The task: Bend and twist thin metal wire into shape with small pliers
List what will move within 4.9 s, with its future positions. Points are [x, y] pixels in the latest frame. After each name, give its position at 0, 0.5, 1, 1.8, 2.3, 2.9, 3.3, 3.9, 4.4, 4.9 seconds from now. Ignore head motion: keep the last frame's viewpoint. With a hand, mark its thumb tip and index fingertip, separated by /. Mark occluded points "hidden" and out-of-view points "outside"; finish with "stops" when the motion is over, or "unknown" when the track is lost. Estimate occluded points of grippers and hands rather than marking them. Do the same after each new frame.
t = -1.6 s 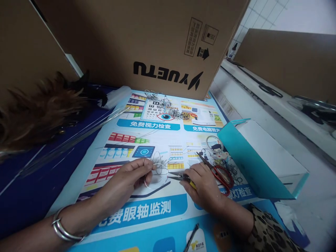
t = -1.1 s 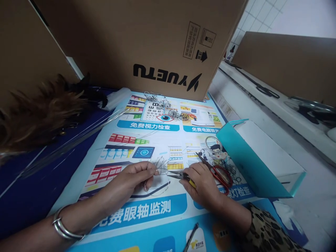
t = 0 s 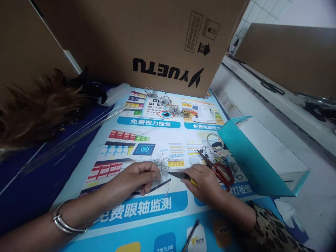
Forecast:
yellow-handled needle-nose pliers: [187, 177] [189, 179] [190, 179] [190, 177] [192, 179] [191, 181] [191, 182] [192, 180] [195, 177] [196, 178]
thin bent silver wire piece: [161, 171] [162, 169] [162, 168] [161, 170] [163, 171] [163, 173] [165, 173] [165, 169] [166, 168] [168, 172]
left hand: [160, 172]/[160, 178] [161, 170]/[159, 175] [162, 170]/[159, 178] [162, 172]/[161, 179] [163, 176]/[166, 175] [163, 176]/[165, 175] [172, 176]/[165, 178] [167, 165]/[158, 181] [166, 164]/[162, 180] [168, 171]/[173, 175]
right hand: [183, 180]/[184, 174] [184, 182]/[184, 178] [188, 182]/[188, 178] [187, 181]/[193, 184] [188, 183]/[190, 182] [187, 186]/[190, 187] [187, 186]/[190, 187] [189, 185]/[192, 186] [193, 182]/[193, 181] [193, 182]/[195, 181]

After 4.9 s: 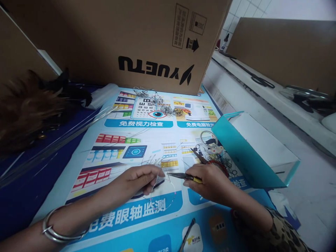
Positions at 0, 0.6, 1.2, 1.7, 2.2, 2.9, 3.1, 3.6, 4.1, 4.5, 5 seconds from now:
yellow-handled needle-nose pliers: [189, 177] [185, 179] [182, 179] [180, 179] [178, 180] stops
left hand: [159, 173]/[165, 176] [164, 182]/[165, 182] [162, 181]/[163, 184] [161, 177]/[159, 183] [160, 178]/[156, 183] [162, 179]/[158, 185] [160, 179]/[158, 185] [156, 180]/[154, 187] [157, 180]/[157, 185] [158, 181]/[158, 187] [159, 182]/[162, 189]
right hand: [186, 182]/[189, 181] [183, 184]/[187, 183] [177, 183]/[182, 184] [174, 183]/[179, 184] [172, 184]/[176, 185] stops

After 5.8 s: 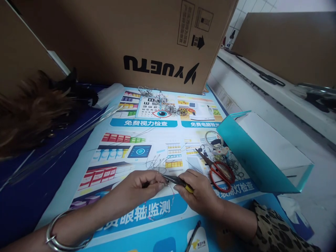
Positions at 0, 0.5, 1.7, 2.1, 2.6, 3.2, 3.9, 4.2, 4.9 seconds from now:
left hand: [164, 183]/[165, 190] [162, 181]/[162, 188] [159, 185]/[158, 192] [158, 186]/[159, 191] [155, 187]/[160, 191] [157, 187]/[160, 191] [163, 184]/[159, 191] [163, 183]/[163, 189] [164, 176]/[167, 181]

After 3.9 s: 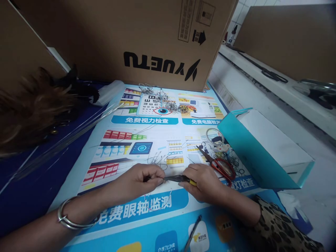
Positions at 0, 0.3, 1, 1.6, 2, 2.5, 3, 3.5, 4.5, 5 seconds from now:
left hand: [165, 180]/[161, 186] [165, 179]/[164, 185] [165, 172]/[169, 177] [163, 172]/[167, 171] [163, 173]/[167, 174] [162, 172]/[167, 173] [162, 174]/[166, 175] [162, 176]/[167, 178] [159, 173]/[165, 172] [158, 171]/[164, 169]

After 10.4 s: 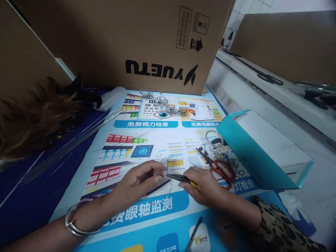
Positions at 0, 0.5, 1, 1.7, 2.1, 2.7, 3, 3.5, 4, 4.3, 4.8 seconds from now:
thin bent silver wire piece: [162, 172] [162, 173] [162, 174] [160, 176] [160, 175] [160, 173] [160, 172] [160, 177] stops
left hand: [161, 175]/[165, 170] [162, 176]/[164, 169] [165, 180]/[166, 179] [166, 178]/[164, 184] [164, 176]/[163, 181] [164, 174]/[163, 182] [164, 175]/[164, 180] stops
right hand: [181, 184]/[185, 183] [182, 186]/[189, 188] [182, 188]/[190, 189] [181, 187]/[187, 188] [180, 187]/[187, 188] [181, 186]/[189, 190] [181, 185]/[189, 188] [181, 187]/[189, 190] [181, 188]/[191, 191] [181, 187]/[191, 190] [181, 189]/[187, 190]

